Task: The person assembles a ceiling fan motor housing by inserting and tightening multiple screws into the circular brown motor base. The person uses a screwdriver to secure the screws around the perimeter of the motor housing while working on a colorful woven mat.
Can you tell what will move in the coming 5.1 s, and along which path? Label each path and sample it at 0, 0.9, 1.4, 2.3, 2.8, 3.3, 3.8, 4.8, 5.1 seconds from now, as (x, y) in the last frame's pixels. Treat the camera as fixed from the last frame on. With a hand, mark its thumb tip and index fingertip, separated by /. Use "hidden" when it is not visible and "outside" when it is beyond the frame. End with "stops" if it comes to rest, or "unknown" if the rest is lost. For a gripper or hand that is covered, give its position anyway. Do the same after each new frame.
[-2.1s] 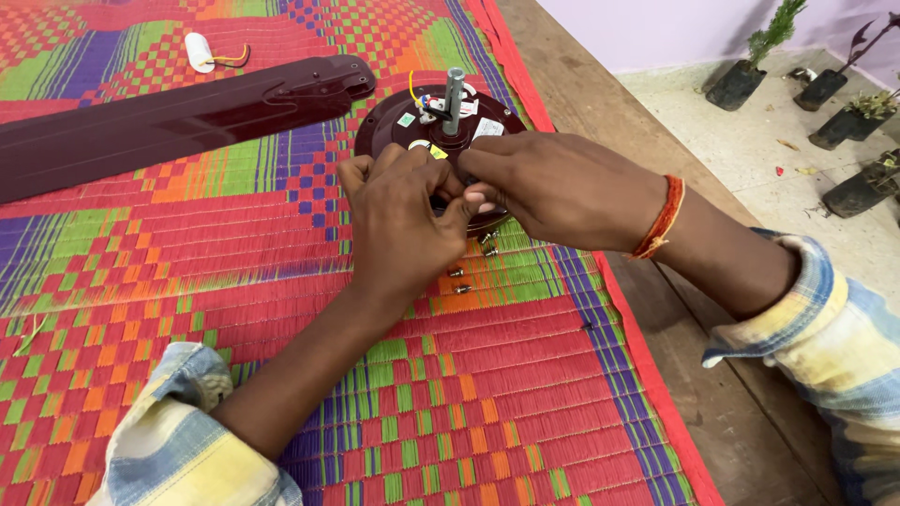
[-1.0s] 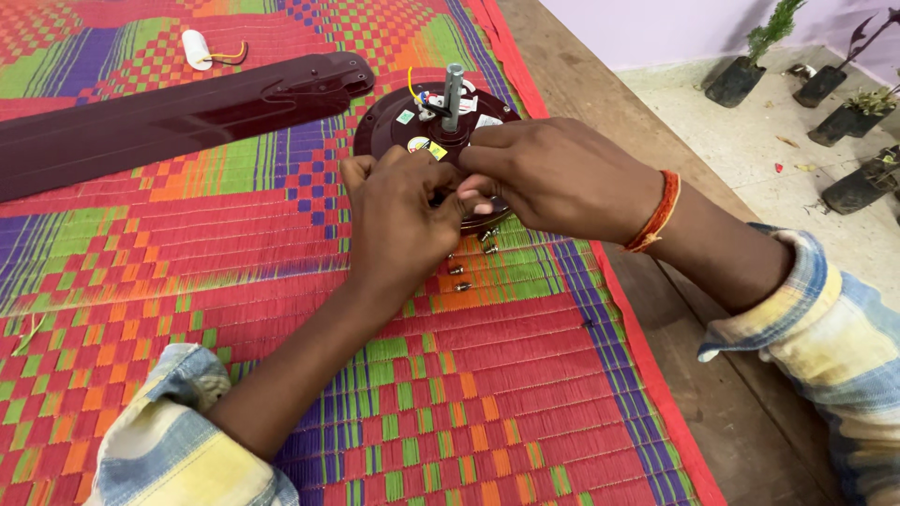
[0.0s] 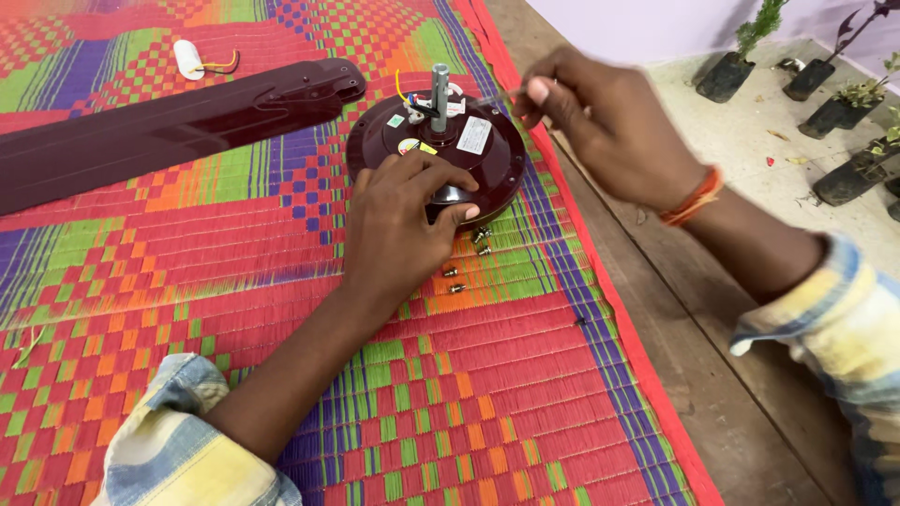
small blue-handled screwdriver: (515, 93) (494, 176) (486, 195) (458, 179) stops
left hand: (478, 214)/(468, 187) (441, 182)/(441, 177) (468, 197)/(467, 192) (462, 198)/(452, 190) (463, 208)/(450, 200) stops
right hand: (530, 83)/(527, 90) (510, 187)/(506, 167) (528, 199)/(491, 178) (460, 192)/(451, 161) (459, 198)/(467, 187) (461, 198)/(468, 185) (459, 198)/(465, 184) (461, 198)/(455, 174) (464, 197)/(464, 183)

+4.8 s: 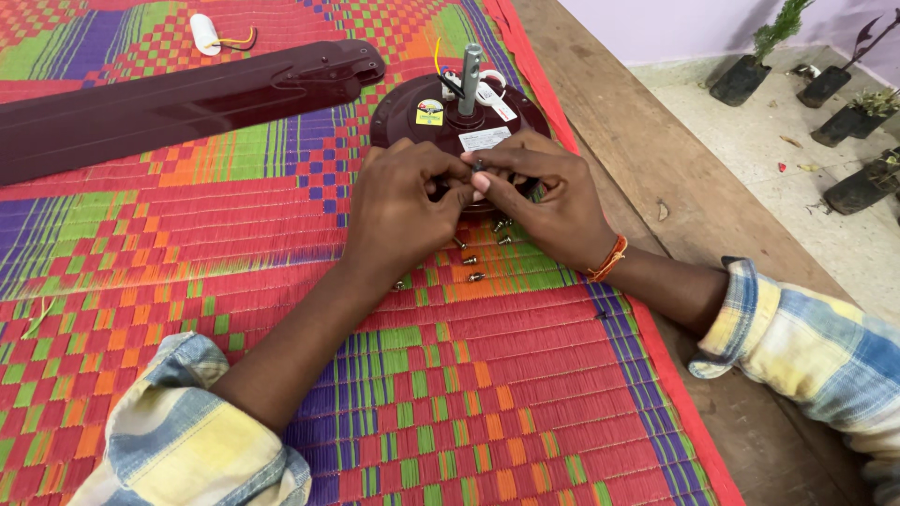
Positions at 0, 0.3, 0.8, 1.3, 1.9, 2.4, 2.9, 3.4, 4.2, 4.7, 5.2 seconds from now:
right hand: (479, 184)/(473, 159) (481, 183)/(481, 169) (481, 183)/(484, 171) (481, 185)/(480, 170) (477, 188)/(483, 165) (477, 186)/(489, 171) (479, 181)/(496, 163) (483, 186)/(479, 166) (476, 186)/(489, 168) (479, 188)/(482, 170) (484, 184)/(475, 167)

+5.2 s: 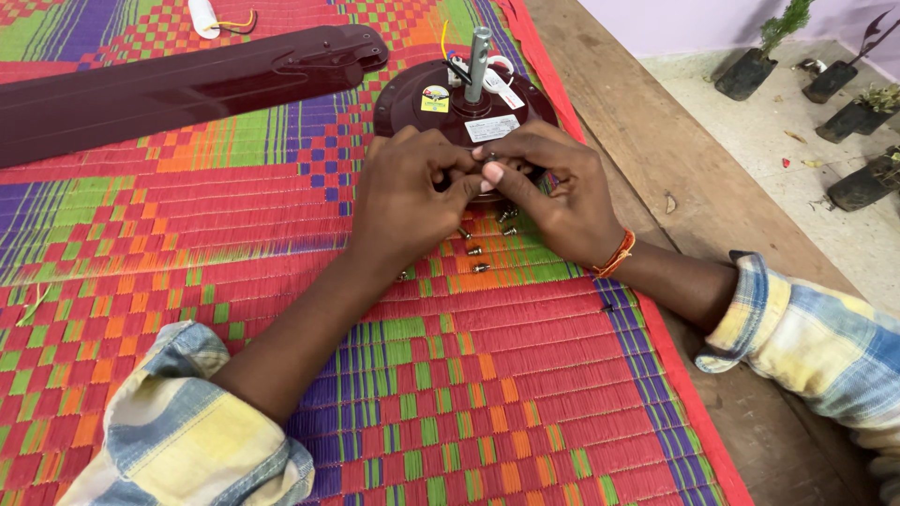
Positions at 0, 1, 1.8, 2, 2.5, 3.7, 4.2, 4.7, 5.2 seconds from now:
small blue-handled screwdriver: (489, 159) (489, 165) (498, 166) (501, 150) (543, 121) hidden (526, 146) (534, 139) (533, 141)
left hand: (486, 178)/(473, 172) (490, 180)/(467, 180) (495, 184)/(479, 167) (500, 167)/(482, 160) (546, 179)/(544, 146) (443, 146)/(457, 142) (490, 174)/(502, 137) (491, 205)/(505, 172) (485, 207)/(492, 180)
right hand: (492, 172)/(483, 155) (480, 179)/(491, 159) (505, 155)/(493, 154) (506, 142)/(499, 136) (559, 89)/(544, 102) (492, 184)/(499, 181) (526, 131)/(517, 117) (532, 132)/(534, 110) (531, 133)/(535, 116)

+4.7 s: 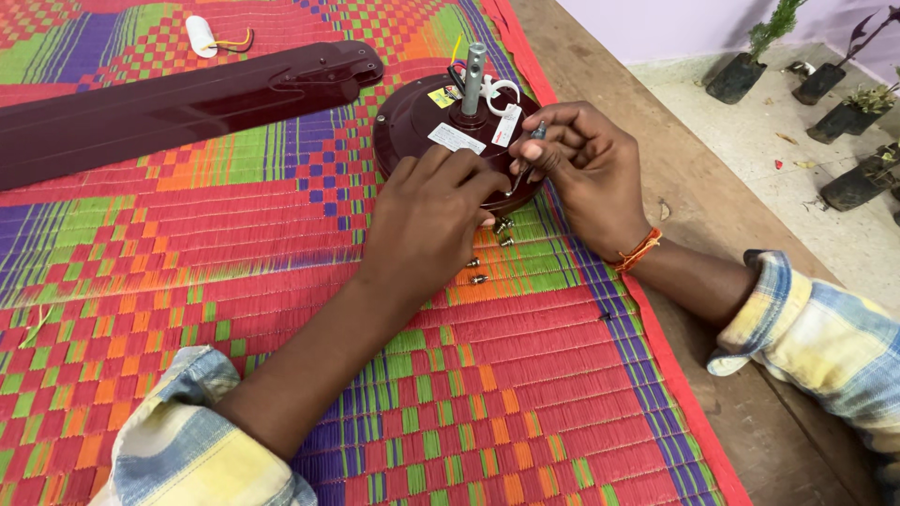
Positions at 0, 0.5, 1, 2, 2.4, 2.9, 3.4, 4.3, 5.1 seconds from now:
small blue-handled screwdriver: (530, 152) (530, 154) (516, 157) (517, 155) (509, 156) (498, 159) stops
left hand: (490, 218)/(503, 185) (484, 219)/(491, 193) (476, 222)/(487, 194) (481, 220)/(484, 195) (481, 165)/(474, 151) (512, 144)/(524, 126) (504, 149)/(515, 143) (509, 149)/(508, 141) (504, 148)/(515, 137)
right hand: (529, 145)/(530, 124) (528, 146)/(531, 130) (515, 155)/(519, 137) (515, 154)/(519, 134) (501, 166)/(502, 136) (494, 171)/(500, 171) (486, 176)/(499, 179) (491, 180)/(487, 173) (494, 177)/(489, 175)

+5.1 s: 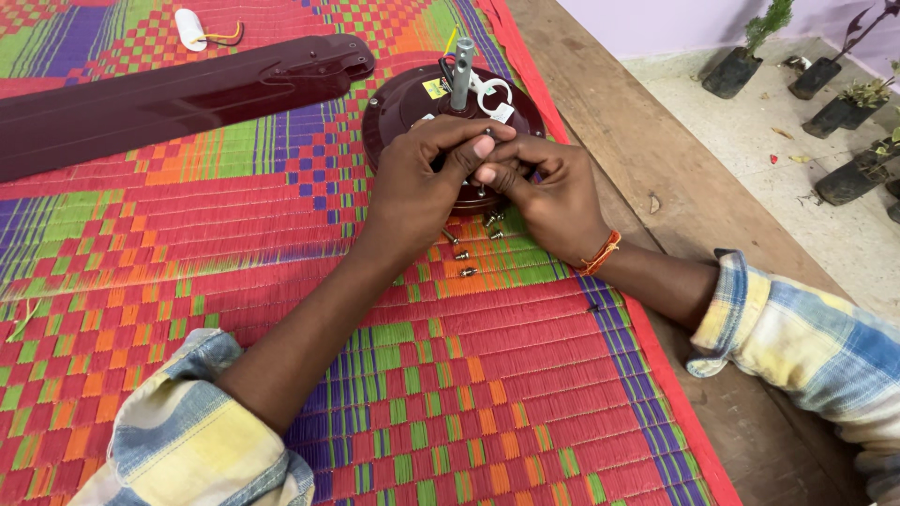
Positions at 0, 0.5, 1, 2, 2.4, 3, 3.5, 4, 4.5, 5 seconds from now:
left hand: (493, 142)/(504, 130) (489, 147)/(499, 142) (492, 146)/(501, 145) (493, 150)/(501, 142) (489, 152)/(498, 142) (484, 142)/(490, 137) (496, 154)/(480, 153) (502, 159)/(474, 163) (508, 167)/(469, 165) (481, 151)/(480, 134)

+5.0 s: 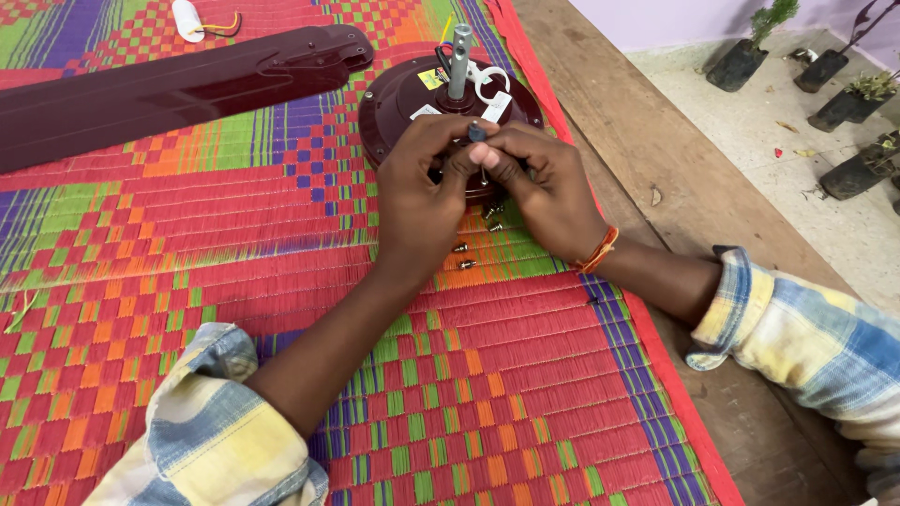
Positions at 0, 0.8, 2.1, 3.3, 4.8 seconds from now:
small blue-handled screwdriver: (478, 143) (492, 145) (499, 137) (499, 133) (499, 143)
left hand: (485, 142)/(485, 124) (495, 163)/(482, 162) (492, 166)/(479, 169) (495, 168)/(478, 168) (498, 164)/(483, 151)
right hand: (481, 157)/(472, 160) (491, 143)/(493, 135) (492, 145)/(497, 135) (500, 136)/(484, 125) (508, 138)/(482, 152)

